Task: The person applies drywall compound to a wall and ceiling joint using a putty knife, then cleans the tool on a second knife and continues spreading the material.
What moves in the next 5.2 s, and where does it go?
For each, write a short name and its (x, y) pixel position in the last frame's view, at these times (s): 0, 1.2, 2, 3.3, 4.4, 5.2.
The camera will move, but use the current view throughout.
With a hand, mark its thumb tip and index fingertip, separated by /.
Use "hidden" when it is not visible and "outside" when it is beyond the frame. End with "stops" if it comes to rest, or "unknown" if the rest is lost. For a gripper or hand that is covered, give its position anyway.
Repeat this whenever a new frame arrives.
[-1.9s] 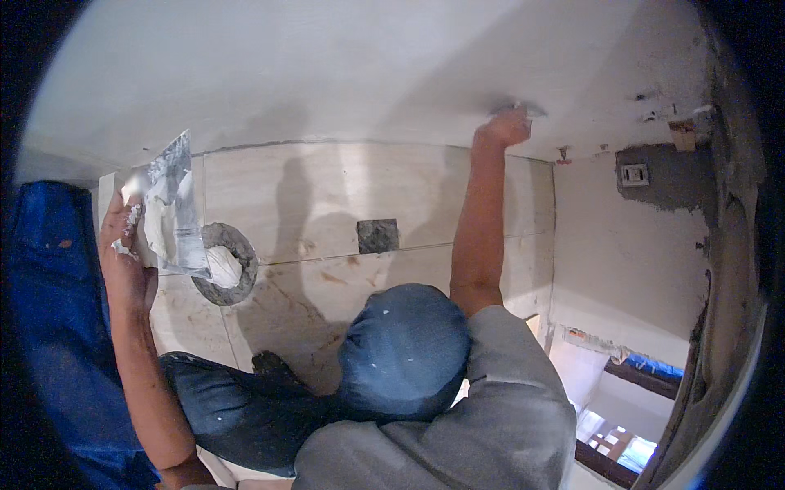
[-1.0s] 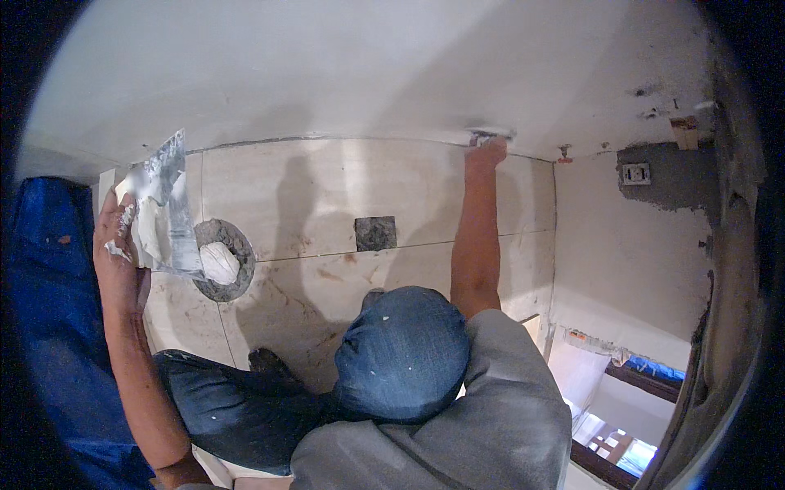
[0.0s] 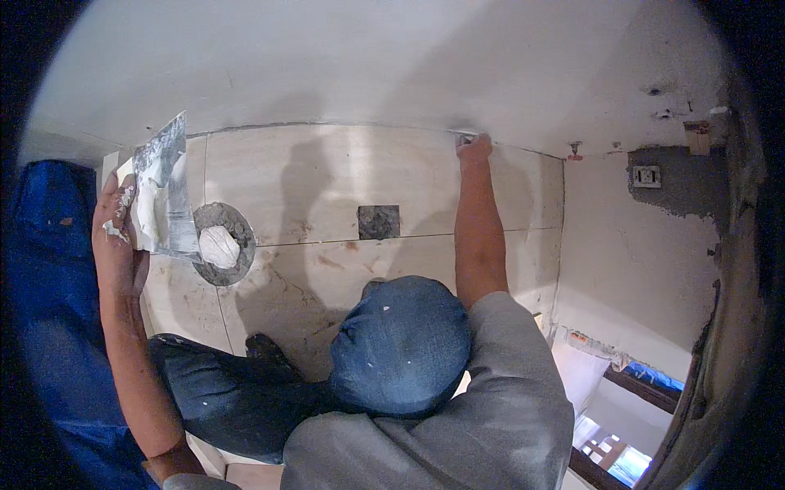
wide metal putty knife: (159, 192) (162, 198) (169, 199) (215, 209) (168, 187) (153, 177)
metal putty knife with dark streak: (466, 136) (500, 94) (443, 132) (447, 101) (163, 176) (199, 216)
left hand: (120, 189)/(122, 172) (119, 191)/(124, 173) (123, 189)/(125, 172) (162, 186)/(171, 167) (124, 176)/(135, 142) (110, 186)/(114, 162)
right hand: (484, 128)/(478, 126) (487, 96)/(493, 98) (457, 122)/(452, 120) (443, 115)/(442, 109) (233, 191)/(168, 225) (251, 215)/(199, 230)

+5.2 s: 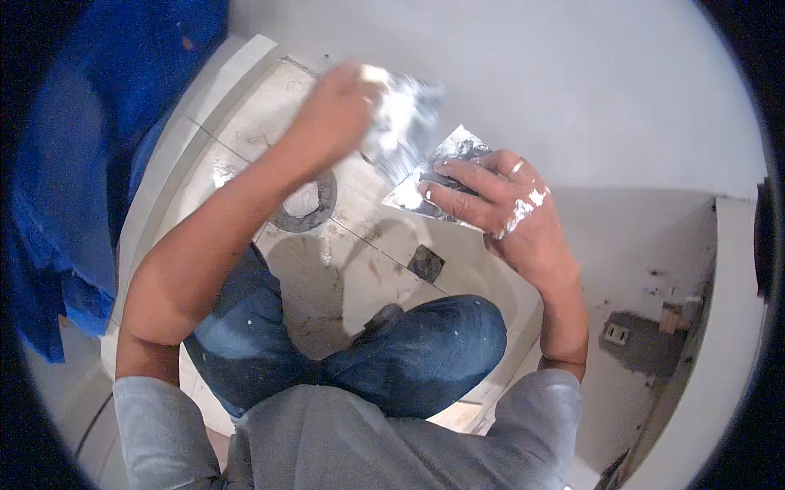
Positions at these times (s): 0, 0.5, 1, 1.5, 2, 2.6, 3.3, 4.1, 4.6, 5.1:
wide metal putty knife: (395, 120) (337, 78) (347, 84) (363, 96) (364, 103) (371, 106) (362, 106) (375, 119) (368, 116) (375, 119)
metal putty knife with dark streak: (444, 181) (468, 234) (482, 225) (509, 223) (508, 244) (505, 232) (522, 247) (581, 237) (501, 233) (536, 228)
left hand: (361, 87)/(362, 73) (326, 50)/(335, 43) (340, 61)/(340, 53) (356, 66)/(352, 58) (353, 68)/(343, 56) (368, 75)/(350, 60) (347, 70)/(342, 60) (348, 76)/(348, 61) (353, 76)/(343, 64) (350, 80)/(353, 70)
right hand: (478, 209)/(444, 190) (483, 243)/(477, 233) (498, 237)/(498, 232) (529, 230)/(525, 226) (521, 251)/(517, 245) (516, 236)/(511, 230) (540, 255)/(536, 249) (578, 237)/(577, 238) (516, 237)/(514, 232) (535, 230)/(537, 235)

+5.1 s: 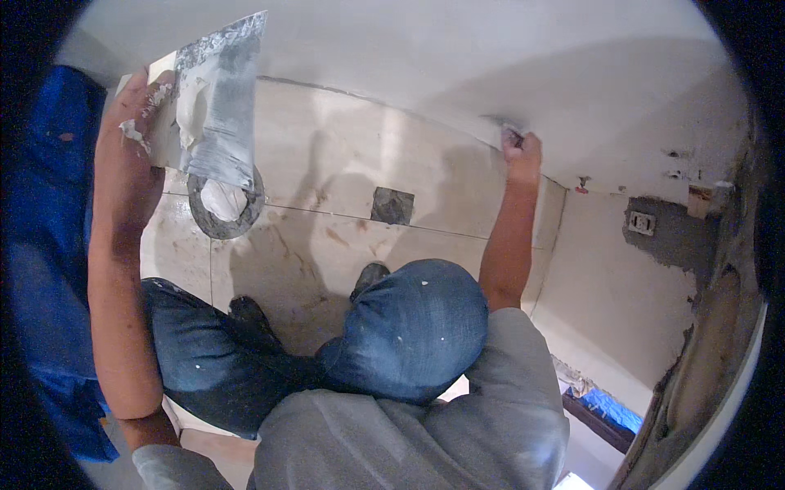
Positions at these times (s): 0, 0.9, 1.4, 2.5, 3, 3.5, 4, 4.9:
wide metal putty knife: (211, 104) (208, 108) (242, 116) (227, 87) (199, 85) (113, 64) (115, 134) (145, 151)
metal putty knife with dark streak: (509, 127) (486, 145) (581, 126) (280, 26) (224, 90) (338, 124) (329, 131) (430, 163)
left hand: (150, 93)/(166, 73) (154, 91)/(165, 76) (179, 101)/(178, 79) (180, 66)/(190, 65) (160, 69)/(172, 70) (70, 81)/(80, 59) (98, 136)/(106, 131) (132, 140)/(123, 135)
right hand: (508, 130)/(514, 135) (502, 142)/(495, 138) (598, 131)/(592, 122) (370, 49)/(282, 19) (285, 122)/(205, 122) (364, 130)/(347, 109) (351, 121)/(330, 106) (433, 166)/(436, 168)

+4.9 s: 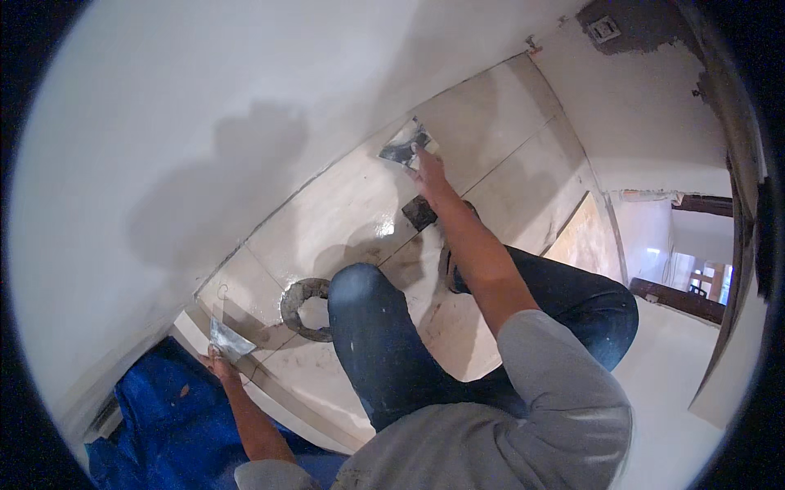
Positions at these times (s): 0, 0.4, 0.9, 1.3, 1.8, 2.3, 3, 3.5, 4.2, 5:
wide metal putty knife: (228, 342) (221, 350) (220, 347) (223, 345) (221, 354) (222, 348) (220, 356) (221, 353) stops
metal putty knife with dark streak: (408, 146) (393, 129) (392, 106) (401, 133) (395, 102) (395, 136) (377, 152) (400, 112) (385, 140) (365, 158)
left hand: (213, 347)/(202, 351) (206, 356)/(193, 360) (202, 352)/(191, 355) (207, 351)/(195, 351) (204, 362)/(192, 361) stops
right hand: (413, 146)/(416, 144) (397, 124)/(402, 128) (386, 110)/(395, 110) (404, 129)/(407, 128) (393, 101)/(398, 104) (397, 132)/(401, 131) (377, 155)/(380, 151) (399, 108)/(396, 109) (384, 140)/(387, 137) (361, 173)/(375, 165)

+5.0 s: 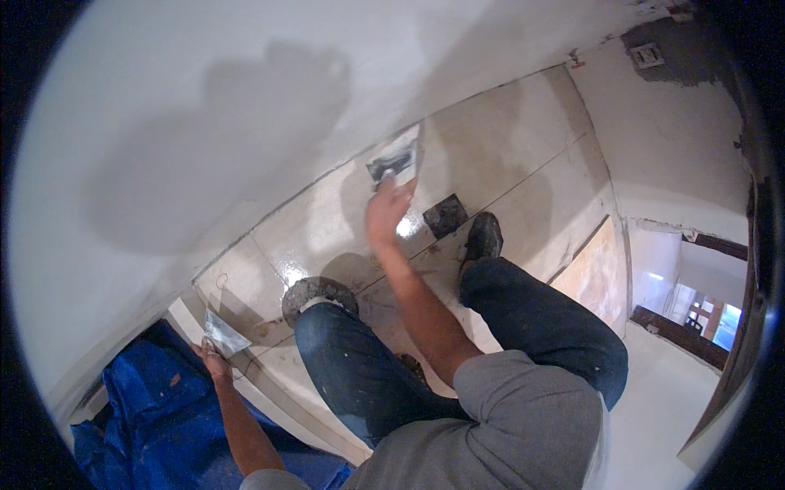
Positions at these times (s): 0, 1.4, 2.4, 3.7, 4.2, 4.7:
wide metal putty knife: (223, 334) (224, 334) (222, 321) (665, 195) (676, 247) (688, 235)
metal putty knife with dark streak: (396, 160) (396, 123) (394, 274) hidden (673, 434) (644, 374)
left hand: (206, 342)/(192, 341) (206, 336)/(194, 337) (201, 337)/(212, 321) (658, 100)/(665, 142) (670, 176)/(660, 191) (663, 229)/(660, 223)
right hand: (391, 177)/(406, 169) (388, 130)/(398, 126) (450, 271)/(416, 252) unknown

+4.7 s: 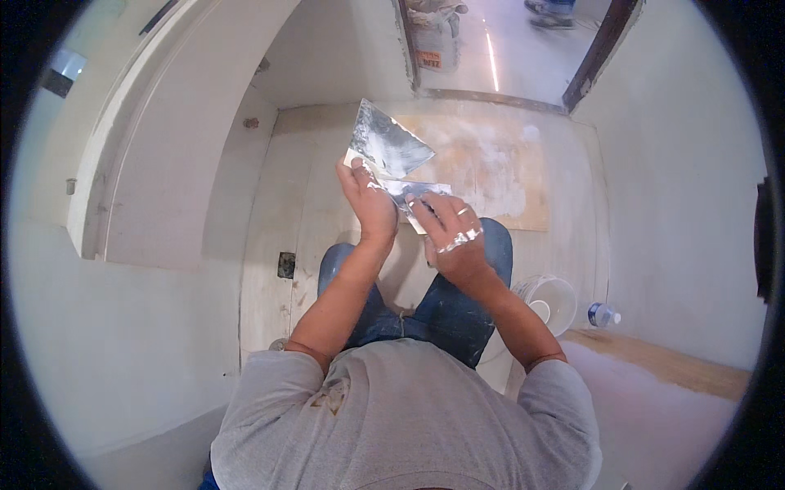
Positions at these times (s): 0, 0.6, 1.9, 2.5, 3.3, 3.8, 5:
wide metal putty knife: (385, 145) (396, 140) (379, 183) (386, 171) (406, 162) (378, 188) (381, 236)
metal putty knife with dark streak: (415, 198) (414, 208) (415, 167) (450, 112) (451, 196) (472, 175) (414, 212)
left hand: (357, 162)/(366, 158) (369, 170)/(375, 153) (366, 193)/(376, 174) (351, 185)/(365, 174) (388, 196)/(395, 182) (367, 189)/(378, 179) (423, 224)/(439, 230)
right hand: (439, 227)/(420, 199) (434, 231)/(423, 197) (433, 218)/(416, 179) (478, 162)/(467, 126) (463, 226)/(446, 201) (491, 209)/(491, 183) (446, 253)/(425, 227)

